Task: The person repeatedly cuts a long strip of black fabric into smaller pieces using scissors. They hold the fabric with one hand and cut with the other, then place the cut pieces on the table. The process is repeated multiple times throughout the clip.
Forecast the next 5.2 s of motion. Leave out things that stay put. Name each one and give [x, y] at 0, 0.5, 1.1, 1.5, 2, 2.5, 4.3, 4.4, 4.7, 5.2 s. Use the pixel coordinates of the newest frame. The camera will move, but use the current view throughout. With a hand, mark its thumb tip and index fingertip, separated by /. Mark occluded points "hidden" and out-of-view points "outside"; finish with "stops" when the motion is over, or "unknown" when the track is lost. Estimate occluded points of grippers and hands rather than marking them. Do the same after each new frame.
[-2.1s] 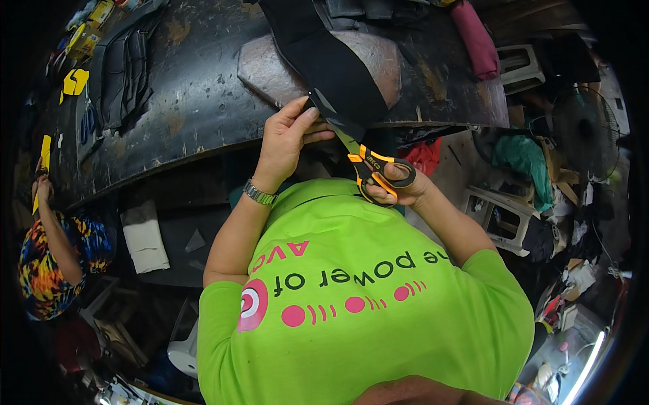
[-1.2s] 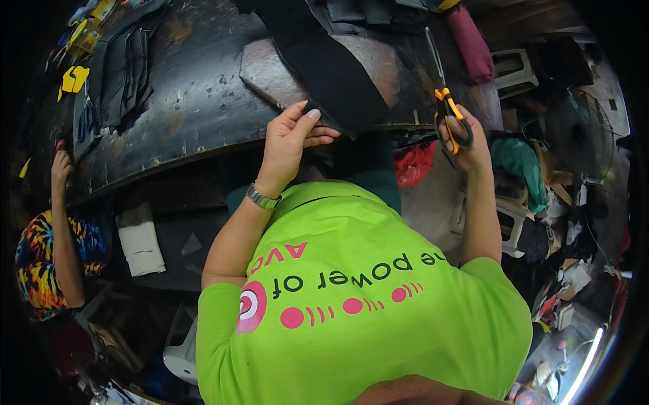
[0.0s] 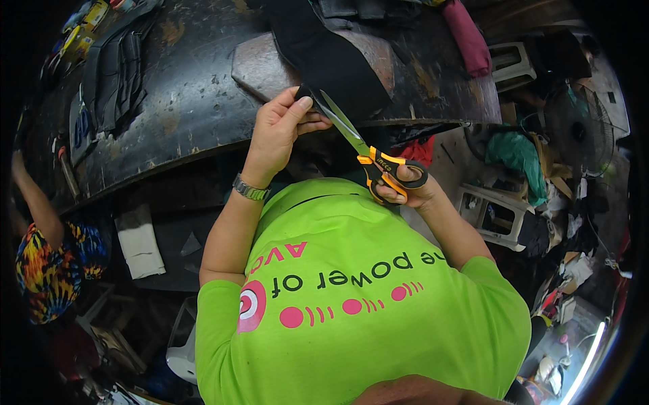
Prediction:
orange and black scissors: [367, 155] [364, 153] [404, 124] [438, 82] [437, 76] [376, 162] [362, 153] [363, 156] [368, 160] [361, 159]
long black fabric strip: [319, 49] [321, 50] [322, 53] [323, 53] [318, 49] [298, 35] [315, 53] [314, 53] stops
left hand: [304, 98]/[319, 94] [307, 101]/[321, 97] [310, 105]/[324, 99] [320, 113]/[332, 107] [312, 109]/[322, 101] [296, 93]/[305, 83] [311, 114]/[326, 110] [309, 112]/[324, 108] [307, 108]/[322, 105] [304, 112]/[320, 107]
right hand: [407, 165]/[362, 168] [404, 163]/[357, 166] [428, 154]/[402, 141] [440, 100]/[453, 102] [445, 99]/[449, 97] [398, 191]/[371, 173] [398, 168]/[360, 173] [399, 169]/[361, 175] [404, 171]/[365, 178] [394, 171]/[360, 175]

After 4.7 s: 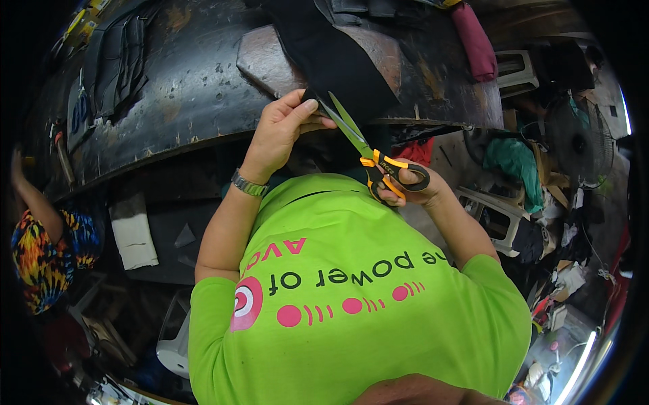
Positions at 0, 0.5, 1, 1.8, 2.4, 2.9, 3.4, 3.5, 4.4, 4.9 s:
orange and black scissors: [371, 158] [364, 156] [435, 90] [449, 69] stops
long black fabric strip: [322, 47] [322, 52] [315, 56] [333, 100] [343, 136] [339, 139] [334, 147] [334, 148] [346, 159] [356, 156]
left hand: [312, 102]/[328, 99] [309, 106]/[326, 101] [318, 129]/[328, 125] [287, 104]/[277, 84] [286, 88]/[276, 59] [267, 85]/[275, 79] [251, 95]/[265, 99] [250, 95]/[262, 103] [263, 111]/[272, 102] [271, 110]/[282, 103]
right hand: [407, 171]/[367, 176] [397, 171]/[362, 173] [436, 118]/[448, 118] [313, 46]/[311, 37] [280, 66]/[287, 68] [279, 80]/[281, 83] [265, 102]/[271, 103] [266, 103]/[272, 104] [263, 121]/[281, 108] [285, 113]/[295, 113]

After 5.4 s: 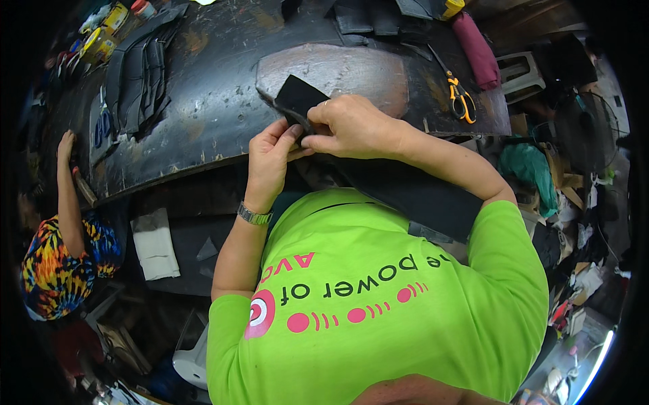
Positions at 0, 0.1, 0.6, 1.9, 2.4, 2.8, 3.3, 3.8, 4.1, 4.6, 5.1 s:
orange and black scissors: [453, 82] [453, 82] [453, 82] [367, 167] [358, 156] [358, 157] [359, 159] [364, 160] [355, 153] [352, 153] [347, 147]
long black fabric strip: [383, 174] [387, 174] [355, 120] [362, 110] stops
left hand: [296, 127]/[305, 123] [298, 126]/[306, 122] [278, 117]/[282, 108] [293, 115]/[306, 106] [293, 118]/[307, 110] [290, 118]/[300, 110] [286, 118]/[296, 111] [282, 120]/[293, 114] [290, 122]/[304, 116] [285, 122]/[302, 118] [290, 123]/[306, 120]
right hand: [312, 142]/[327, 130] [316, 138]/[330, 129] [450, 94]/[459, 92] [395, 184]/[364, 183] [397, 168]/[365, 174] [395, 168]/[356, 176] [389, 171]/[358, 174] [400, 168]/[367, 179] [394, 163]/[359, 173] [384, 169]/[358, 172] [381, 158]/[352, 164]

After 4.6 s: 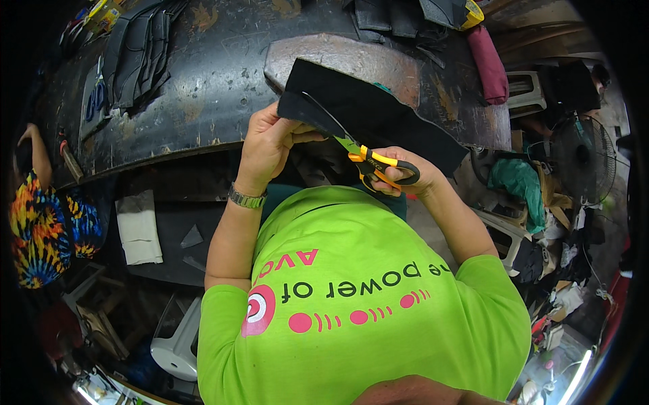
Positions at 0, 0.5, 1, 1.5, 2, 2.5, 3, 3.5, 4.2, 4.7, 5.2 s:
orange and black scissors: [358, 152] [355, 145] [376, 127] [452, 91] stops
long black fabric strip: [373, 111] [373, 112] [359, 111] [373, 133] [371, 155] outside outside outside outside hidden hidden
long black fabric strip: [120, 23] [120, 23] [120, 23] [120, 23] [120, 23] [120, 23] [120, 23] [129, 20] [347, 61] [302, 69] [302, 69]
small black fabric offcut: hidden [309, 113] [296, 114] [304, 120] [297, 126] [315, 132] [299, 140] hidden hidden hidden hidden
left hand: [292, 111]/[311, 109] [298, 113]/[315, 112] [294, 108]/[307, 102] [298, 109]/[310, 98] [292, 105]/[304, 84] [313, 110]/[313, 104] [169, 25]/[166, 20] [151, 24]/[118, 15] [293, 117]/[275, 79] [315, 133]/[323, 118] [326, 141]/[327, 126]
right hand: [391, 172]/[360, 171] [389, 161]/[356, 163] [396, 157]/[390, 147] [456, 115]/[465, 116] [407, 201]/[365, 147] outside [296, 56]/[304, 34] [296, 57]/[306, 36] [392, 85]/[398, 64] [346, 159]/[343, 126] [344, 148]/[347, 126]

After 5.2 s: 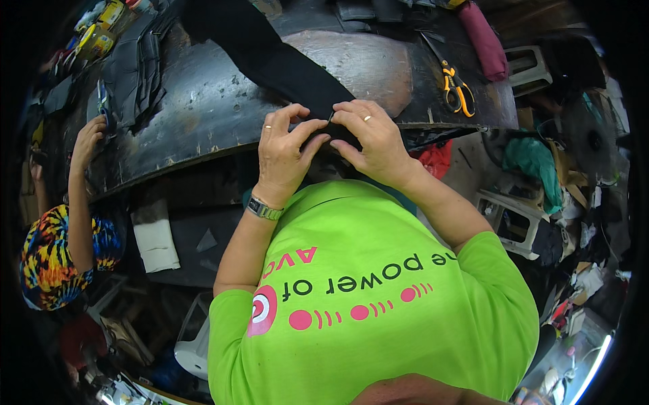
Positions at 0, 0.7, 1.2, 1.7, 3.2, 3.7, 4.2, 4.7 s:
long black fabric strip: [284, 69] [279, 70] [285, 69] [282, 73] [287, 69] [293, 64] [293, 63] [291, 54]
left hand: [321, 136]/[320, 121] [282, 162]/[282, 157] [318, 127]/[327, 134] [319, 129]/[325, 128] [326, 130]/[324, 118] [318, 120]/[323, 115] [310, 117]/[316, 111] [300, 105]/[305, 99]
right hand: [340, 141]/[339, 119] [337, 137]/[340, 123] [345, 127]/[347, 121] [333, 121]/[333, 111] [331, 130]/[340, 119] [332, 112]/[334, 107] [390, 96]/[396, 86] [453, 95]/[465, 86]

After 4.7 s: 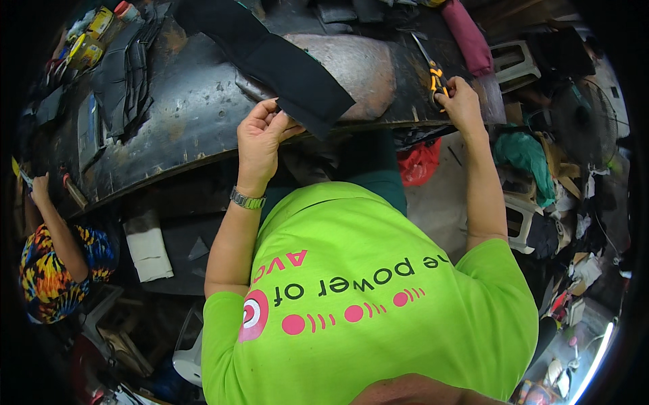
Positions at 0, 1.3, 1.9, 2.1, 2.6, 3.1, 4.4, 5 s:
orange and black scissors: [435, 73] [358, 156] [364, 159] [368, 157] [384, 174] [376, 161] [366, 166] [363, 165]
long black fabric strip: [272, 59] [281, 57] [292, 57] [292, 56] [285, 55] [294, 57] [299, 62] [297, 62]
left hand: [283, 109]/[288, 102] [289, 105]/[290, 94] [307, 113]/[309, 97] [309, 112]/[317, 102] [302, 111]/[304, 97] [315, 115]/[318, 100] [310, 120]/[312, 101] [301, 114]/[314, 103]
right hand: [439, 92]/[450, 83] [403, 161]/[349, 168] [407, 161]/[355, 175] [414, 151]/[358, 176] [427, 184]/[378, 187] [418, 169]/[369, 175] [402, 176]/[367, 180] [398, 175]/[363, 179]

